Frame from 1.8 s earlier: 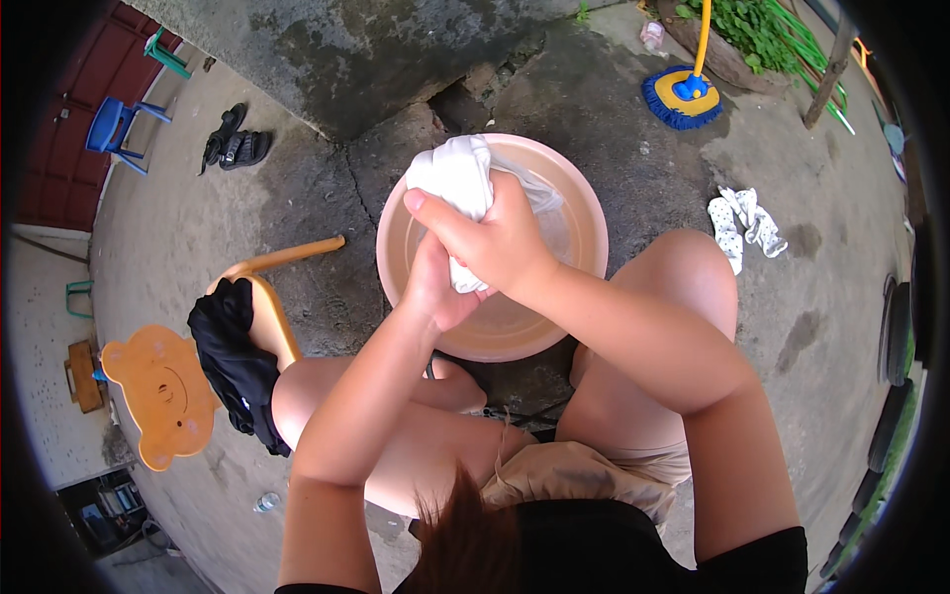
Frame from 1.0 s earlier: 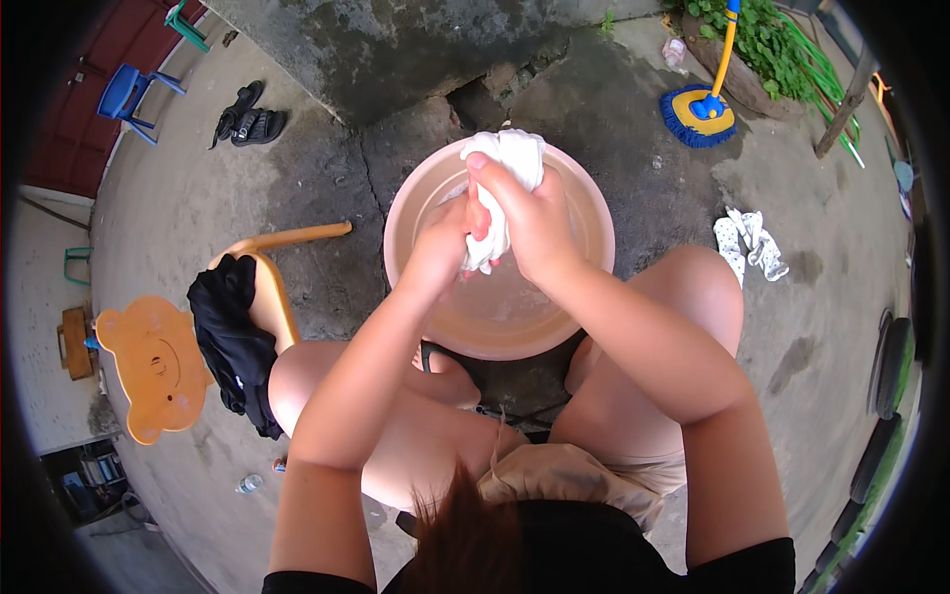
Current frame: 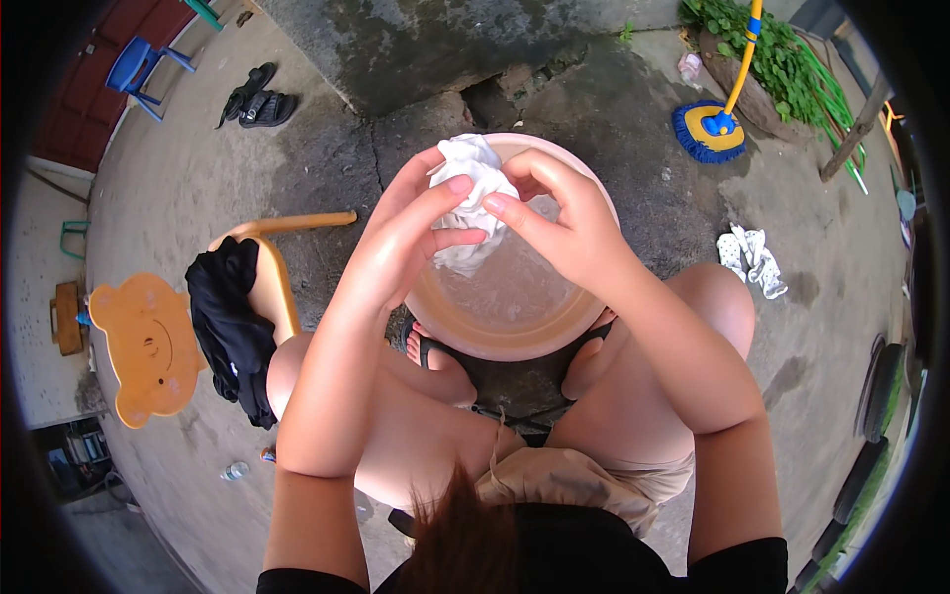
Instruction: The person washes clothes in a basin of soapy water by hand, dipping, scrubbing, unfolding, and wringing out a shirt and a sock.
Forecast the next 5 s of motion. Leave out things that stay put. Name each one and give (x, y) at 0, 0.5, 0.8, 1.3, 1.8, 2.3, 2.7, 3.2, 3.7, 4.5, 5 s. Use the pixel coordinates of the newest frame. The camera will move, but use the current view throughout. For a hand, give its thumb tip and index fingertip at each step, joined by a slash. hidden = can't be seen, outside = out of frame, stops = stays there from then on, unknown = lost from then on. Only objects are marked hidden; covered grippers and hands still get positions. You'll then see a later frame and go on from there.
white T-shirt with eye print: (472, 193) (515, 212) (503, 230) (500, 218) (499, 237) (494, 222) (509, 226) (510, 230) (499, 216) (496, 204) (485, 213)
left hand: (450, 163)/(461, 150) (477, 193)/(487, 206) (464, 175)/(488, 193) (446, 164)/(473, 190) (422, 157)/(458, 184) (422, 153)/(444, 170) (463, 180)/(480, 177) (466, 168)/(456, 164) (464, 196)/(485, 183) (397, 173)/(395, 168) (337, 167)/(340, 145)
right hand: (490, 209)/(493, 190) (557, 146)/(512, 156) (545, 154)/(521, 161) (508, 196)/(508, 186) (533, 171)/(504, 183) (532, 186)/(514, 182) (545, 167)/(527, 181) (553, 155)/(533, 164) (528, 171)/(509, 173) (572, 142)/(583, 157) (590, 194)/(595, 188)

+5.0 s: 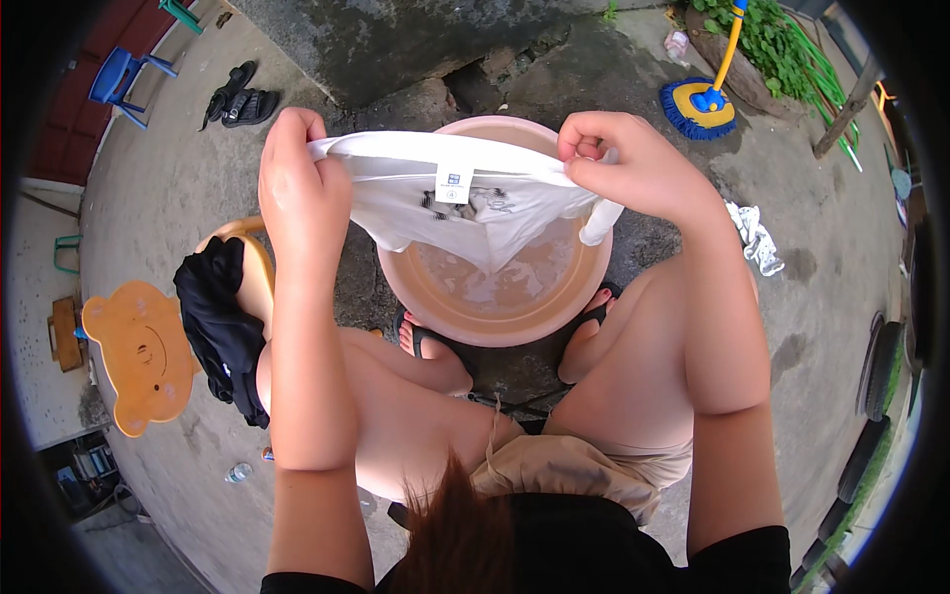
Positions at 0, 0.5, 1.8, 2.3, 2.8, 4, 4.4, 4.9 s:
white T-shirt with eye print: (463, 193) (464, 180) (479, 214) (508, 252) (491, 248) (500, 227) (504, 234) (505, 240)
left hand: (311, 157)/(312, 134) (318, 140)/(331, 115) (433, 215)/(440, 212) (475, 286)/(471, 289) (440, 271)/(439, 268) (466, 238)/(465, 240) (484, 282)/(480, 284) (475, 294)/(469, 289)
right hand: (573, 169)/(579, 163) (556, 203)/(571, 181) (529, 197)/(535, 195) (528, 280)/(533, 274) (537, 254)/(537, 252) (534, 217)/(543, 215) (520, 292)/(523, 282) (519, 298)/(524, 291)

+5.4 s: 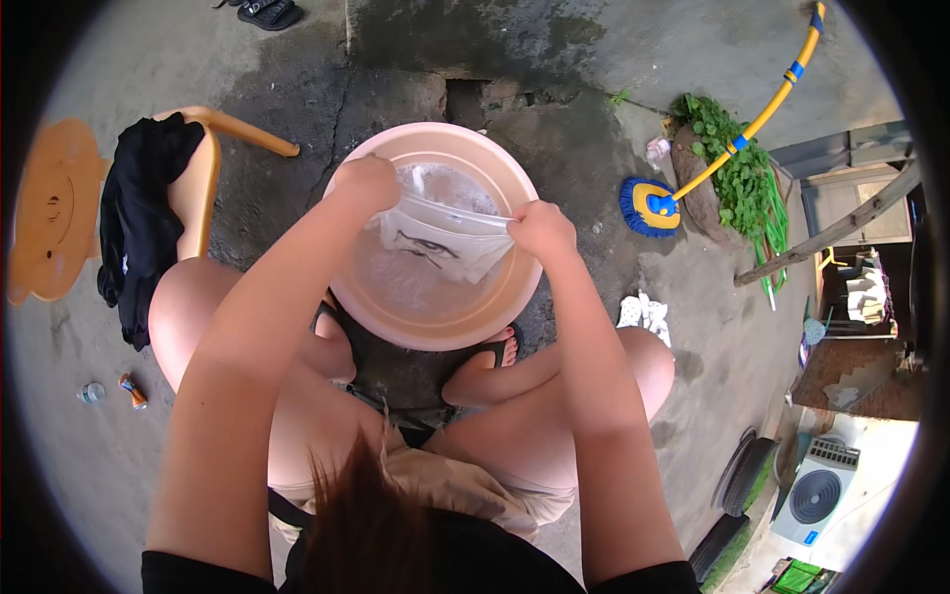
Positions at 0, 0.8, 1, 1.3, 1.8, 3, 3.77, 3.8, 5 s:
white T-shirt with eye print: (444, 241) (478, 189) (476, 191) (482, 185) (510, 179) (516, 187) (490, 205) (483, 211) (490, 220)
left hand: (378, 187)/(378, 182) (405, 100)/(394, 112) (389, 111)/(395, 119) (413, 99)/(404, 112) (504, 127)/(497, 128) (523, 114)/(530, 133) (479, 150)/(500, 198) (474, 144)/(497, 187) (469, 155)/(496, 196)
right hand: (517, 230)/(515, 226) (602, 169)/(582, 165) (591, 192)/(570, 175) (602, 181)/(587, 173) (579, 146)/(554, 144) (562, 146)/(540, 132) (490, 156)/(497, 185) (477, 167)/(486, 194) (473, 171)/(476, 200)

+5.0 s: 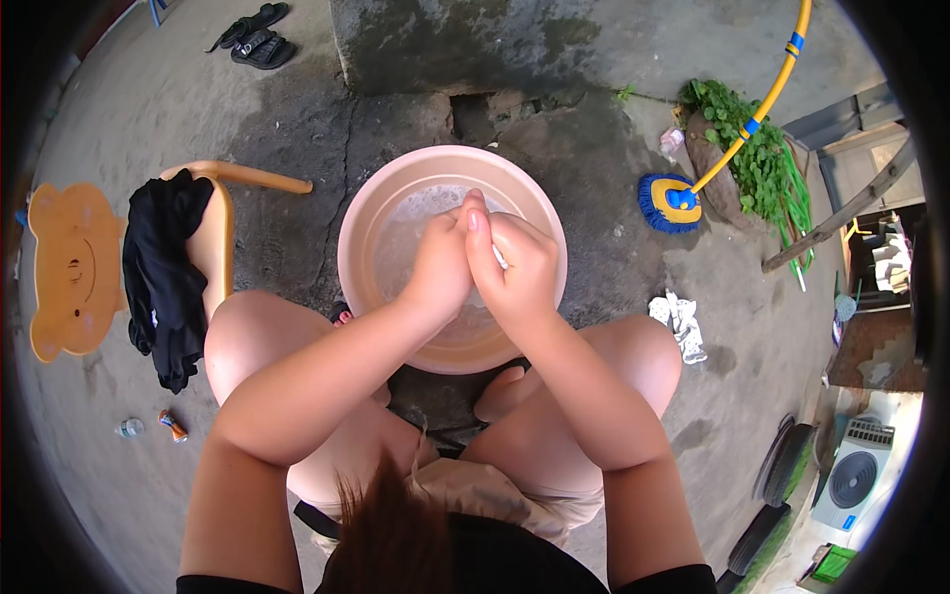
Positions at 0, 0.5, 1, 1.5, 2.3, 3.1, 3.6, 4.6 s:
white T-shirt with eye print: (497, 257) (495, 255) (488, 249) (495, 261) (439, 237) (435, 242) (431, 244) (475, 268)
left hand: (470, 192)/(502, 229) (483, 194)/(500, 241) (468, 188)/(484, 233) (488, 202)/(473, 206) outside outside unknown
right hand: (473, 212)/(481, 240) (499, 191)/(495, 213) (496, 189)/(499, 219) (499, 190)/(488, 228) (464, 198)/(455, 228) (455, 200)/(447, 224) (450, 202)/(441, 225) (465, 213)/(461, 242)

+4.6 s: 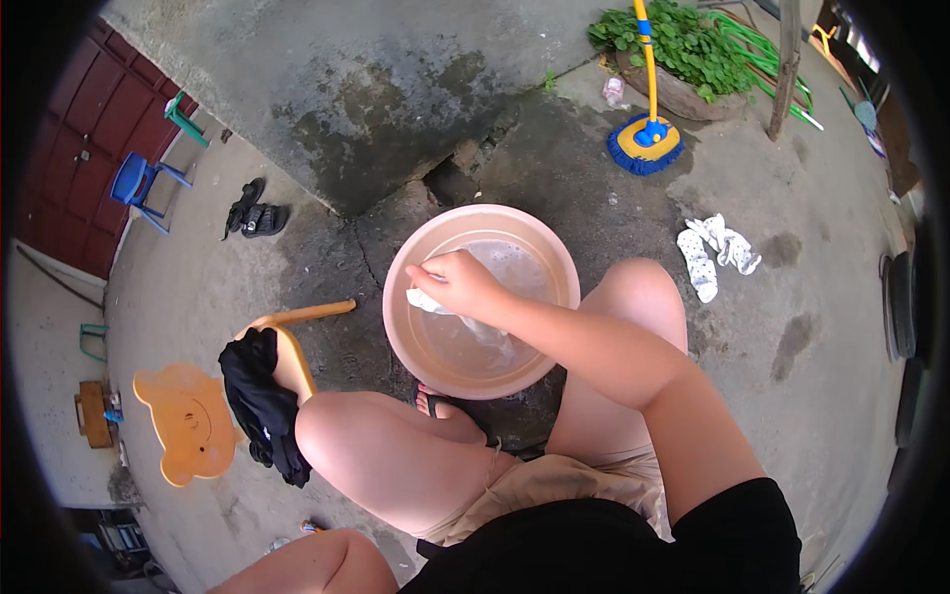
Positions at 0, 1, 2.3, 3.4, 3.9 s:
right hand: (407, 273)/(424, 291) (425, 264)/(442, 274) (427, 289)/(425, 271) (566, 139)/(560, 135) (514, 180)/(514, 175)

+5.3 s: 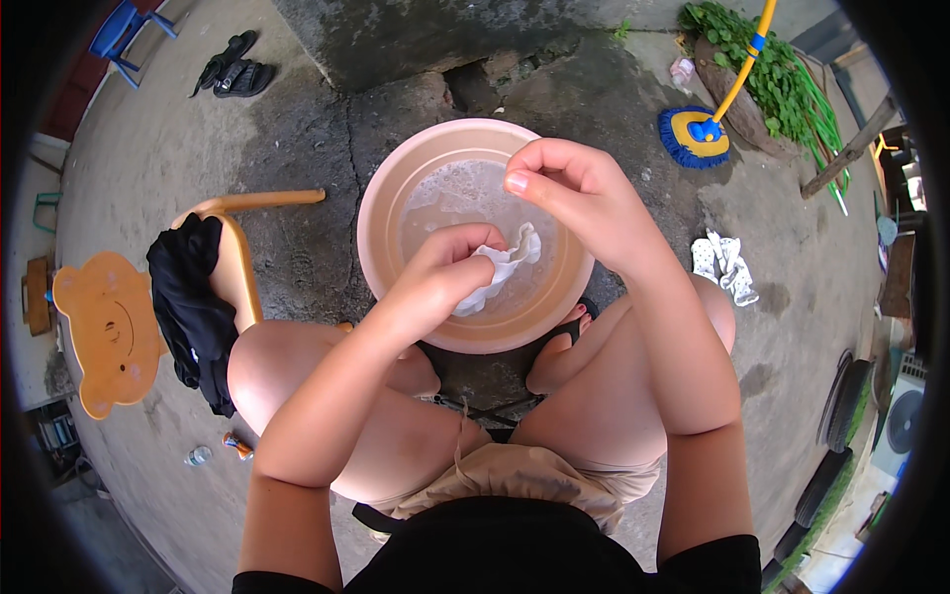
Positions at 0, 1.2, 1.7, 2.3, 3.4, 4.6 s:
white T-shirt with eye print: (497, 270) hidden (507, 264) (513, 264) (510, 270) (478, 234)
right hand: (515, 181)/(510, 187) (735, 98)/(718, 99) (717, 129)/(706, 128) (735, 110)/(678, 115) (650, 134)/(623, 112) (476, 250)/(477, 227)

